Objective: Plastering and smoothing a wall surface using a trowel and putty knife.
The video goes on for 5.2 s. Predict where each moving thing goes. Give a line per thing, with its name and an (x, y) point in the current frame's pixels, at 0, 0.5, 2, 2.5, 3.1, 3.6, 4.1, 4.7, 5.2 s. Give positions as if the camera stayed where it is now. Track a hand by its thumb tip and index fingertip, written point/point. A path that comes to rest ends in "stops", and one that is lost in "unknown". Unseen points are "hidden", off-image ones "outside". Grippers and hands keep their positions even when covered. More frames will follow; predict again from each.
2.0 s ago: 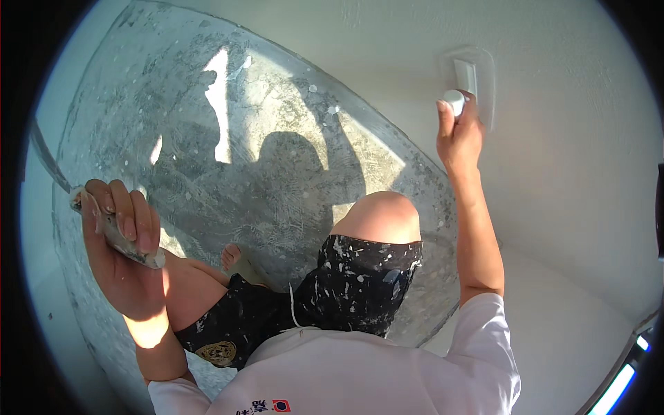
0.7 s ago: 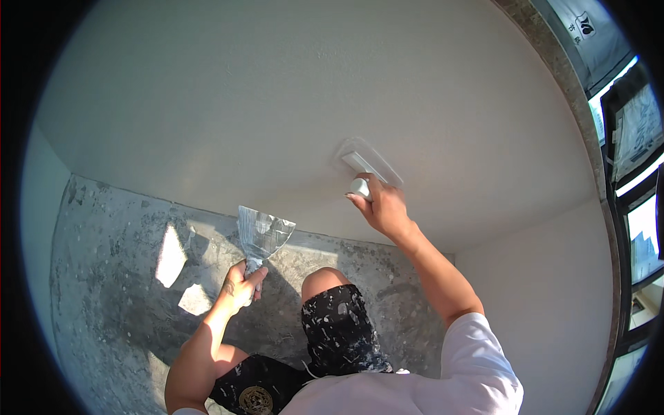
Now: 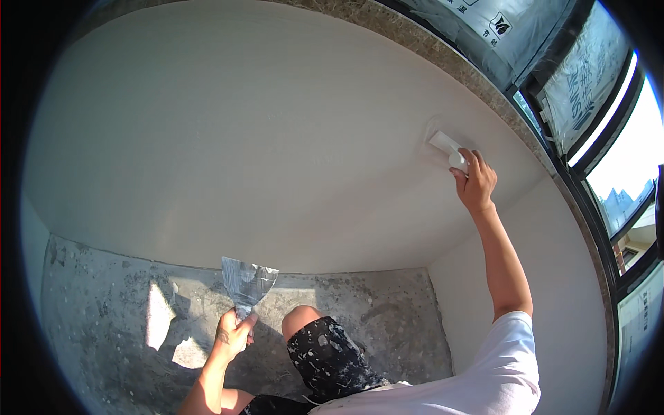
clear plastic trowel with white handle: (448, 147) (425, 95) (254, 253) (254, 264) (227, 250) (155, 189) (112, 82) (184, 45) (103, 111)
wide metal putty knife: (246, 296) (248, 291) (116, 376) (94, 354) (60, 276) (77, 272) (81, 282) (92, 271) (81, 281)
left hand: (254, 316)/(251, 320) (259, 316)/(257, 317) (130, 373)/(139, 381) (112, 355)/(117, 361) (74, 282)/(80, 292) (96, 282)/(97, 289) (98, 300)/(101, 306) (110, 290)/(112, 297) (98, 308)/(102, 316)
right hand: (447, 166)/(461, 148) (425, 115)/(441, 97) (249, 271)/(254, 257) (248, 280)/(255, 269) (219, 272)/(224, 259) (148, 214)/(157, 204) (97, 119)/(118, 118) (186, 86)/(196, 43) (106, 147)/(111, 114)

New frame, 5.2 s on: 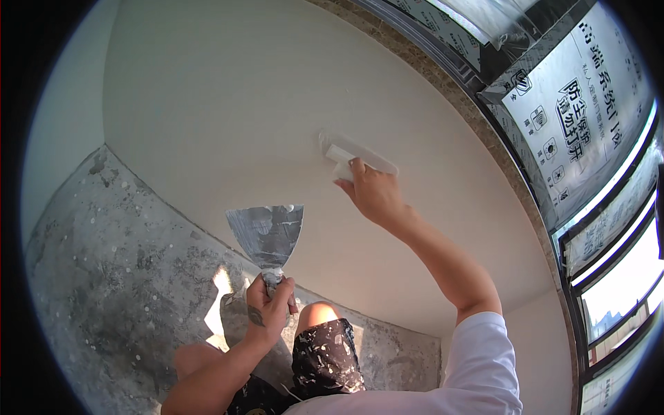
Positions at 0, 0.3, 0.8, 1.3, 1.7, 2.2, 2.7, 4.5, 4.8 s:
clear plastic trowel with white handle: (351, 160) (424, 173) (470, 225) (432, 268) (396, 299) (342, 260) (299, 265) (322, 203) (336, 244)
wide metal putty knife: (269, 252) (244, 258) (239, 248) (241, 253) (242, 252) (243, 253) (246, 260) (239, 266) (240, 268)
left hand: (288, 280)/(286, 286) (268, 287)/(266, 293) (259, 273)/(256, 277) (257, 278)/(254, 282) (255, 273)/(253, 279) (260, 273)/(258, 280) (267, 278)/(265, 283) (271, 292)/(270, 298) (268, 295)/(268, 299)
right hand: (342, 183)/(358, 168) (412, 195)/(426, 184) (469, 238)/(466, 239) (430, 278)/(427, 279) (402, 306)/(394, 305) (330, 273)/(337, 263) (290, 280)/(296, 273) (324, 224)/(327, 221) (325, 253)/(329, 246)

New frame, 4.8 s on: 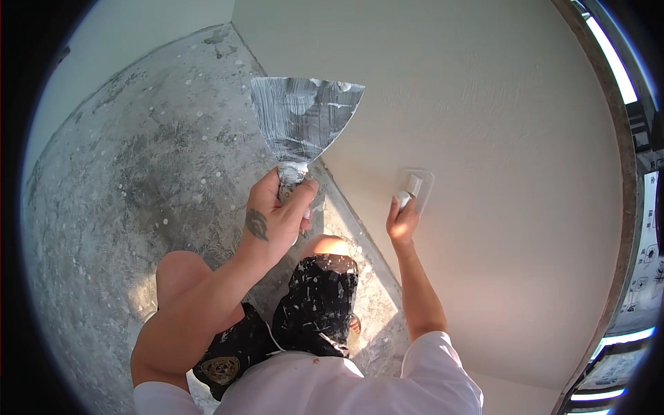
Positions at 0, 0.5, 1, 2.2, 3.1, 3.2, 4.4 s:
clear plastic trowel with white handle: (413, 191) (410, 135) (481, 91) (498, 107) (412, 106) (397, 130) (326, 142)
wide metal putty knife: (299, 140) (298, 128) (310, 135) (273, 139) (218, 113) (217, 115) outside
left hand: (311, 180)/(310, 186) (314, 163)/(309, 171) (321, 169)/(316, 176) (281, 181)/(279, 182) (223, 131)/(224, 133) (219, 131)/(220, 133) outside
right hand: (398, 193)/(405, 190) (394, 140)/(404, 140) (463, 109)/(474, 118) (491, 113)/(507, 116) (399, 125)/(412, 125) (382, 143)/(397, 140) (302, 144)/(315, 141)

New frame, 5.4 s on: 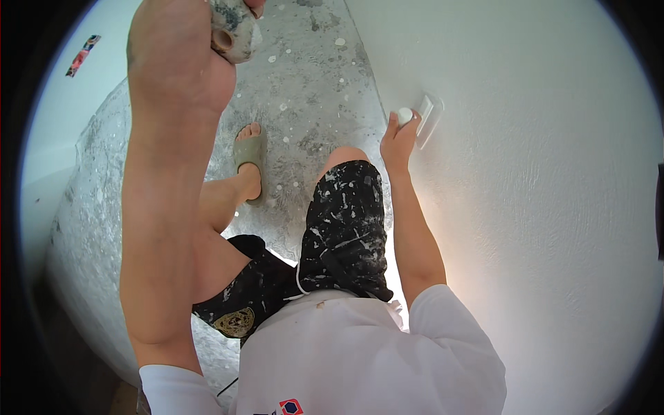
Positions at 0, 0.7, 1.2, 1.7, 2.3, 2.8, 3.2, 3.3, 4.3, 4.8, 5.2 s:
clear plastic trowel with white handle: (423, 118) (563, 193) (589, 262) (648, 276) (646, 160) hidden hidden hidden (565, 287) (490, 149) (397, 72)
wide metal putty knife: (233, 26) outside outside outside outside (387, 144) (374, 203) (370, 206) outside outside outside
left hand: outside outside outside outside outside (350, 145)/(357, 142) (333, 197)/(337, 188) (326, 197)/(327, 187) (365, 18)/(357, 24) outside outside
right hand: (396, 116)/(411, 112) (528, 191)/(529, 179) (549, 256)/(561, 244) (614, 274)/(619, 257) (620, 202)/(636, 190) unknown

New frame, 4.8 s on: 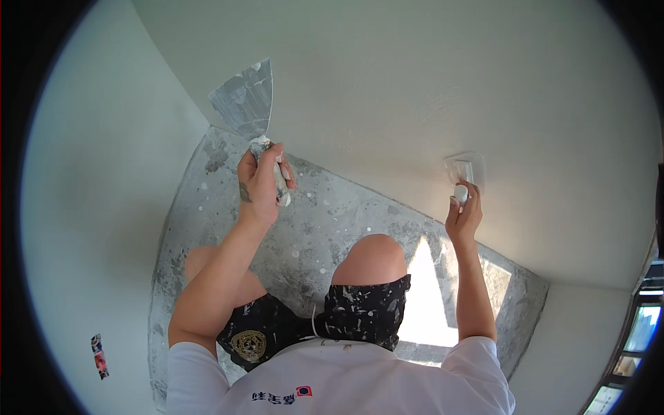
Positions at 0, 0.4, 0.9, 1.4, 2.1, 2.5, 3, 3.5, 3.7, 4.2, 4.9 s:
clear plastic trowel with white handle: (465, 176) (347, 167) (353, 181) (432, 182) (336, 153) (397, 183) (394, 168) (450, 200) (476, 199) (406, 241) (379, 241)
wide metal putty knife: (253, 122) (226, 135) (212, 132) (211, 135) (205, 128) (209, 130) (219, 129) (286, 144) (339, 207) (346, 232) (325, 223)
left hand: (273, 148)/(272, 160) (249, 155)/(249, 162) (236, 150)/(236, 159) (236, 157)/(238, 167) (233, 150)/(235, 157) (235, 151)/(238, 160) (246, 153)/(248, 162) (267, 177)/(281, 192) (309, 225)/(314, 239) (319, 252)/(307, 262) (288, 215)/(296, 210)
right hand: (447, 193)/(455, 179) (338, 186)/(346, 172) (344, 197)/(350, 185) (417, 199)/(424, 186) (325, 175)/(332, 161) (386, 198)/(391, 185) (380, 183)/(388, 168) (456, 212)/(458, 187) (496, 201)/(484, 169) (401, 223)/(410, 222) (373, 227)/(361, 231)

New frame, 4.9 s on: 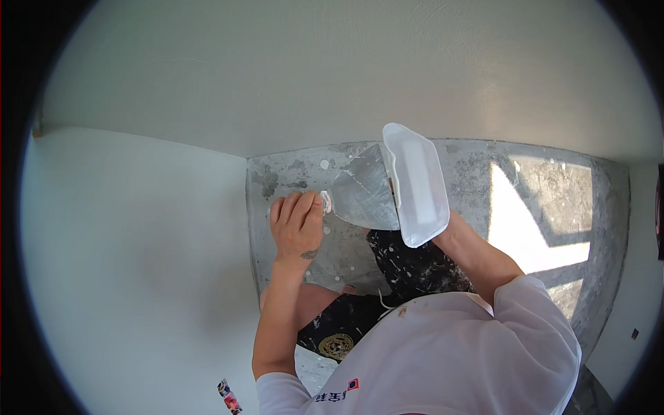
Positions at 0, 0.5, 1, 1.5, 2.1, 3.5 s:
clear plastic trowel with white handle: (416, 186) (446, 196) stops
wide metal putty knife: (353, 193) (305, 133) (305, 127) stops
left hand: (319, 202)/(320, 195) (298, 155)/(293, 148) (300, 148)/(294, 142) stops
right hand: (405, 175)/(395, 183) (437, 183)/(426, 194) (432, 188)/(422, 198) (436, 188)/(425, 197) (432, 188)/(423, 200) (430, 187)/(421, 198)

